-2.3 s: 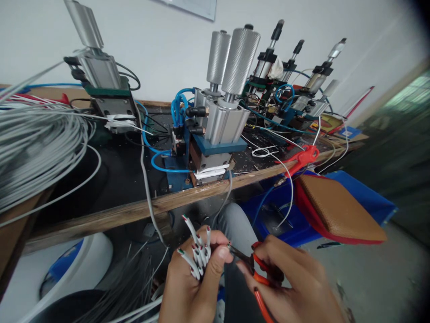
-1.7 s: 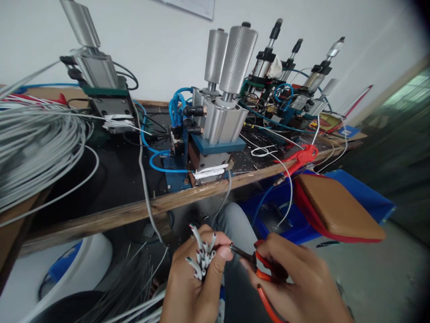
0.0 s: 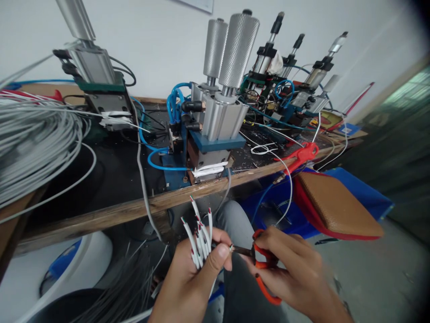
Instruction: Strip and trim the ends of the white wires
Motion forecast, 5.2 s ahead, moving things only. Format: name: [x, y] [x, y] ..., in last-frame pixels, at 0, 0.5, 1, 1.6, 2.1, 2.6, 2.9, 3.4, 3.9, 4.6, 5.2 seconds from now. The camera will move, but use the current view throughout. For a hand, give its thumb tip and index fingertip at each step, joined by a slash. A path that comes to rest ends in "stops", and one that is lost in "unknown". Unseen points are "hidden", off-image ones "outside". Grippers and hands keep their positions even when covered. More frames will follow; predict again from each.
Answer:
bundle of white wires: [202, 240] [200, 238] [200, 241] [202, 239] [203, 236] [204, 243] [202, 243] [187, 224] [194, 246] [204, 249] [214, 256]
orange-handled scissors: [259, 258] [257, 257] [257, 259] [257, 255] [256, 252] [258, 256] [258, 255] [287, 248] [316, 241] [263, 249] [259, 256]
left hand: [228, 238]/[228, 253] [225, 234]/[224, 259] [225, 235]/[229, 249] [226, 234]/[230, 254] [228, 234]/[229, 253] [222, 236]/[228, 237] [222, 238]/[228, 238] [209, 230]/[212, 233] [219, 233]/[221, 237] [228, 238]/[233, 244] [225, 244]/[234, 248]
right hand: [251, 248]/[257, 255] [247, 248]/[254, 254] [247, 249]/[256, 262] [248, 248]/[257, 258] [249, 244]/[254, 252] [243, 244]/[261, 260] [245, 243]/[263, 260] unknown

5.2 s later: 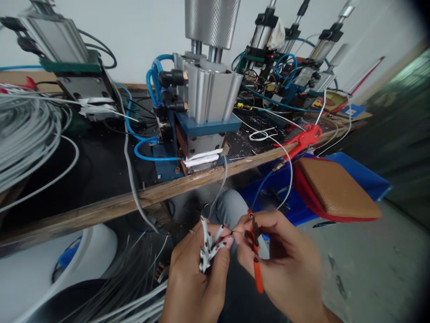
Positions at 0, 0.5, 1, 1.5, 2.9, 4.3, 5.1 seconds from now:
bundle of white wires: [208, 249] [206, 244] [211, 245] [214, 247] [214, 246] [192, 240] [194, 239]
orange-handled scissors: [255, 247] [263, 244] [254, 245] [255, 245] [256, 252] [253, 262] [253, 258]
right hand: [240, 231]/[244, 235] [249, 229]/[252, 231] [245, 232]/[242, 232] [249, 235]/[247, 233] [251, 240]/[247, 239] [236, 251]/[252, 261] [236, 249]/[251, 257]

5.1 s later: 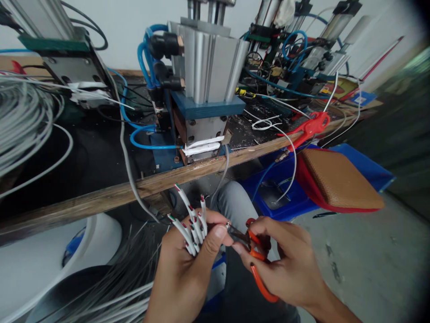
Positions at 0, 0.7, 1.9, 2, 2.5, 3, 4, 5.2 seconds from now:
bundle of white wires: [193, 229] [194, 229] [197, 225] [198, 228] [197, 233] [191, 233] [192, 231] [202, 231]
orange-handled scissors: [255, 248] [257, 243] [257, 240] [258, 240] [282, 235] [268, 240] [257, 242] [260, 236]
left hand: [222, 222]/[231, 224] [222, 221]/[227, 223] [222, 219]/[228, 224] [222, 218]/[228, 224] [216, 221]/[224, 224] [220, 222]/[228, 225] [221, 221]/[229, 227] [227, 223]/[235, 234]
right hand: [238, 238]/[252, 247] [241, 233]/[254, 241] [242, 231]/[253, 240] [245, 232]/[256, 242] [271, 210]/[282, 230] [253, 227]/[268, 242] [245, 230]/[260, 247] [250, 225]/[264, 241]

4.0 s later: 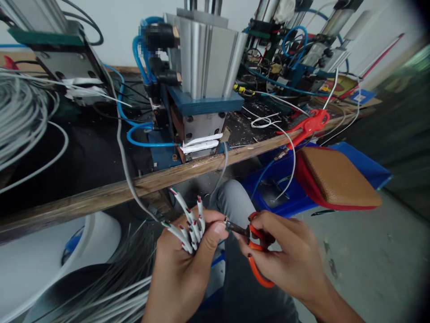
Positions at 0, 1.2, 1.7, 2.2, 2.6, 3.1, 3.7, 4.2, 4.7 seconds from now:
bundle of white wires: [190, 229] [200, 229] [210, 237] [199, 215] [187, 225] [183, 228] [185, 228] [193, 212] [208, 222]
orange-handled scissors: [255, 240] [258, 234] [259, 234] [316, 216] [287, 227] [281, 231] [273, 232] [246, 117] [249, 113]
left hand: [219, 219]/[227, 225] [225, 221]/[233, 231] [219, 230]/[231, 231] [213, 212]/[221, 213] [217, 220]/[224, 222] [217, 222]/[221, 222] [218, 222]/[220, 222] [204, 208]/[205, 197] [223, 225]/[221, 226]
right hand: [244, 228]/[259, 245] [248, 223]/[263, 239] [250, 220]/[265, 241] [300, 192]/[305, 209] [270, 207]/[287, 228] [264, 210]/[279, 231] [256, 214]/[270, 231] [253, 107]/[263, 112] [217, 218]/[212, 229]

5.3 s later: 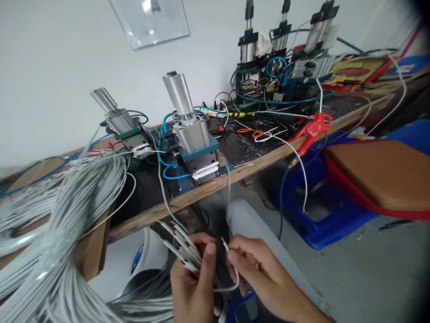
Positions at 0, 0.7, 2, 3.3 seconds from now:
bundle of white wires: [185, 249] outside hidden [182, 207]
single white wire: [234, 268] outside [215, 237] [209, 216]
left hand: [208, 237]/[210, 244] outside unknown
right hand: [225, 252]/[234, 276] outside [215, 233]/[214, 253] [217, 216]/[205, 219]

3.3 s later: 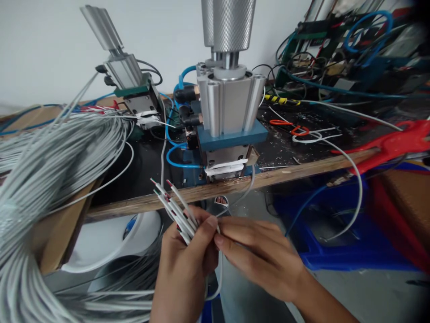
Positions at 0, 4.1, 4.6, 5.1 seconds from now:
bundle of white wires: [180, 215] hidden [168, 271] [181, 269]
single white wire: [219, 242] [246, 265] [264, 282] [231, 271]
right hand: [234, 251]/[212, 247] [266, 260]/[246, 260] [282, 260]/[263, 278] [234, 271]/[233, 301]

